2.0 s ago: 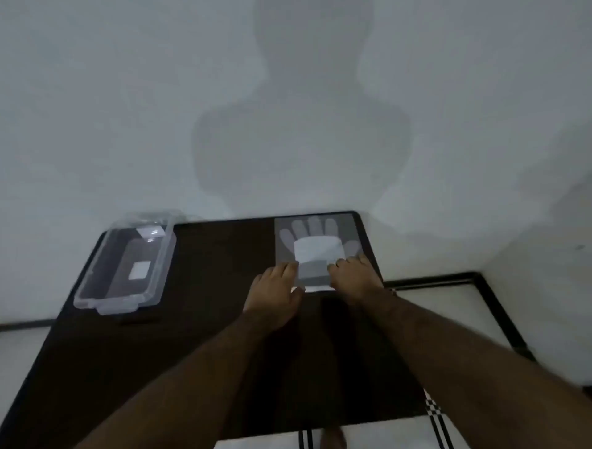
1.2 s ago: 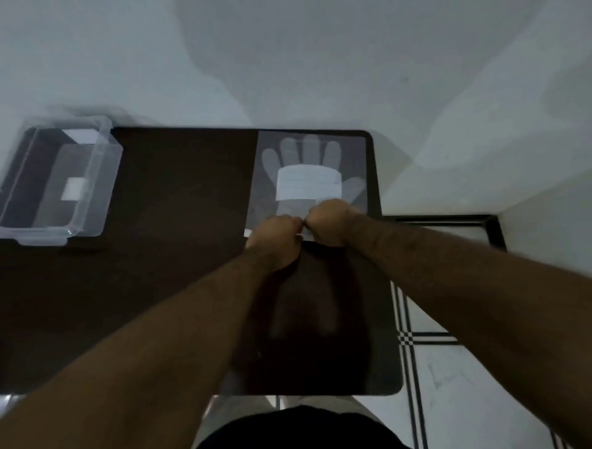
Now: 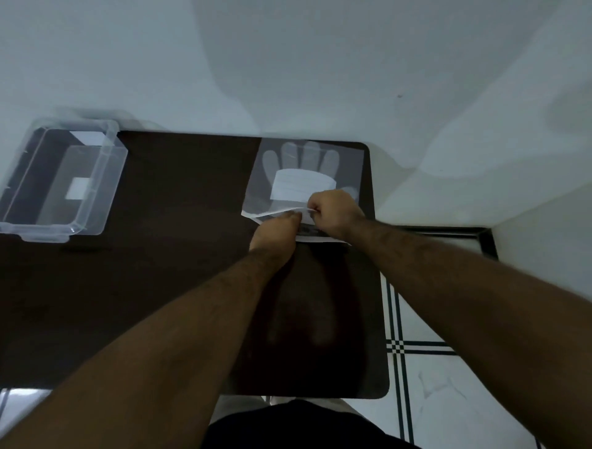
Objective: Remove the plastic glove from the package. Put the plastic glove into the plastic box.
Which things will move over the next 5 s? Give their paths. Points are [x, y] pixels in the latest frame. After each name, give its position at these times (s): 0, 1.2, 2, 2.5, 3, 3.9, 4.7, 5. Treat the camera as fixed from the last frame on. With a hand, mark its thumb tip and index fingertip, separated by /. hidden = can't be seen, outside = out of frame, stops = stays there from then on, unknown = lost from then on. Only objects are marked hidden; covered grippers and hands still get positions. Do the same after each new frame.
clear plastic glove: [302, 183] [299, 187] [281, 271] [239, 308] [226, 318] [227, 327] [219, 334] [221, 332]
left hand: [294, 224]/[297, 219] [308, 224]/[305, 219] [258, 312]/[257, 311] [217, 368]/[211, 358] [198, 378]/[195, 366] [145, 344]/[149, 347] [182, 362]/[184, 363] [180, 368]/[180, 361]
right hand: [314, 213]/[312, 215] [304, 189]/[311, 185] [296, 215]/[302, 191] [243, 283]/[245, 259] [207, 368]/[225, 338] [172, 395]/[177, 367] [180, 372]/[187, 354] [190, 371]/[195, 352]

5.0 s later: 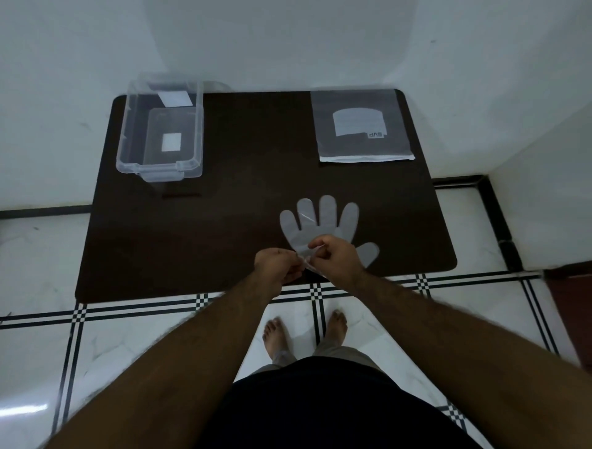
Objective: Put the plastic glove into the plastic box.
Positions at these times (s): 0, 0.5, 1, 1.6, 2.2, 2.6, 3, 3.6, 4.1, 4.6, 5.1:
clear plastic glove: [324, 236] [323, 235] [322, 235] [322, 237] [329, 240] [336, 231] [350, 192] [369, 124] [281, 71] [180, 70] [129, 48]
clear plastic glove: hidden hidden hidden hidden [303, 245] [308, 249] [320, 246] [318, 237] stops
left hand: [301, 263]/[299, 258] [299, 260]/[296, 255] [298, 262]/[295, 257] [305, 256]/[301, 255] [288, 263]/[281, 249] [318, 263]/[327, 236] [324, 256]/[328, 228] [342, 105]/[342, 42] [243, 36]/[249, 35] [136, 21]/[135, 26] outside
right hand: [312, 260]/[312, 247] [315, 256]/[315, 245] [305, 262]/[308, 253] [309, 260]/[312, 249] [338, 223]/[343, 217] [351, 211]/[353, 204] [370, 175]/[372, 169] [361, 68]/[353, 36] [318, 55]/[305, 23] [199, 41]/[190, 18] outside

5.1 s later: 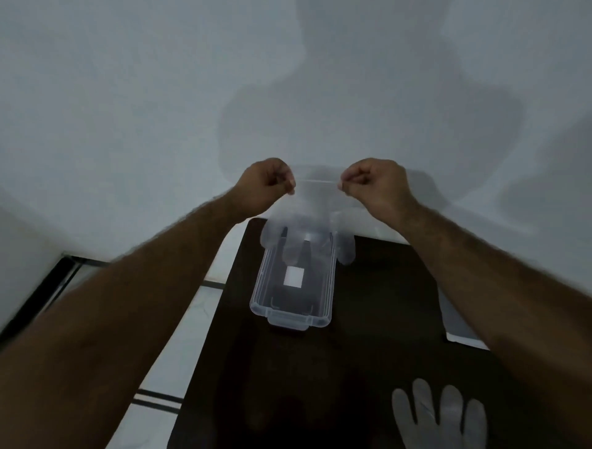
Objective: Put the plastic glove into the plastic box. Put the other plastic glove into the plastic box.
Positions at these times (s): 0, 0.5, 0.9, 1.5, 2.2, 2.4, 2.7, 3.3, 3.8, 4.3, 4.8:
clear plastic glove: [310, 220] [307, 227] [299, 248] [300, 269] [299, 269] [299, 269] [298, 269] [296, 276] stops
clear plastic glove: [438, 428] [438, 428] [438, 428] [438, 428] [438, 428] [438, 428] [438, 428] [438, 428] [430, 444] [425, 439] [409, 385]
left hand: [288, 185]/[289, 186] [284, 241]/[284, 236] [278, 267]/[280, 261] [273, 291]/[277, 282] [281, 297]/[277, 293] [282, 301]/[277, 295] [284, 294]/[273, 291] [313, 338]/[314, 329] outside outside [384, 374]/[390, 369]
right hand: [342, 189]/[346, 182] [329, 251]/[327, 247] [317, 275]/[318, 275] [308, 305]/[309, 292] [309, 309]/[307, 302] [309, 312]/[310, 303] [312, 304]/[310, 298] [345, 326]/[335, 320] outside outside [458, 385]/[450, 379]

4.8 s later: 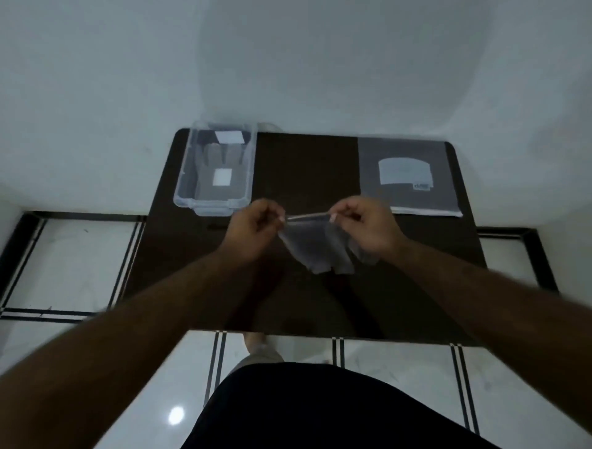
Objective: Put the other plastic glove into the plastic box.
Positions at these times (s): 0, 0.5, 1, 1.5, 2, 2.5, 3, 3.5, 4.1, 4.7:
clear plastic glove: [319, 243] [230, 117] [216, 91] [213, 90] [225, 129] [235, 169] [239, 182] [235, 187] [237, 188] [240, 185]
left hand: [278, 223]/[282, 217] [173, 64]/[177, 58] [145, 42]/[145, 37] [144, 37]/[145, 43] [176, 124]/[178, 124] [199, 177]/[203, 177] [203, 194]/[208, 193] [207, 199]/[201, 206] [206, 201]/[197, 207] [208, 197]/[203, 203]
right hand: [337, 219]/[332, 216] [236, 64]/[234, 57] [212, 46]/[213, 41] [210, 41]/[213, 41] [230, 133]/[229, 131] [240, 176]/[245, 181] [235, 201]/[242, 200] [219, 176]/[210, 168] [205, 168]/[202, 162] [219, 147]/[213, 138]

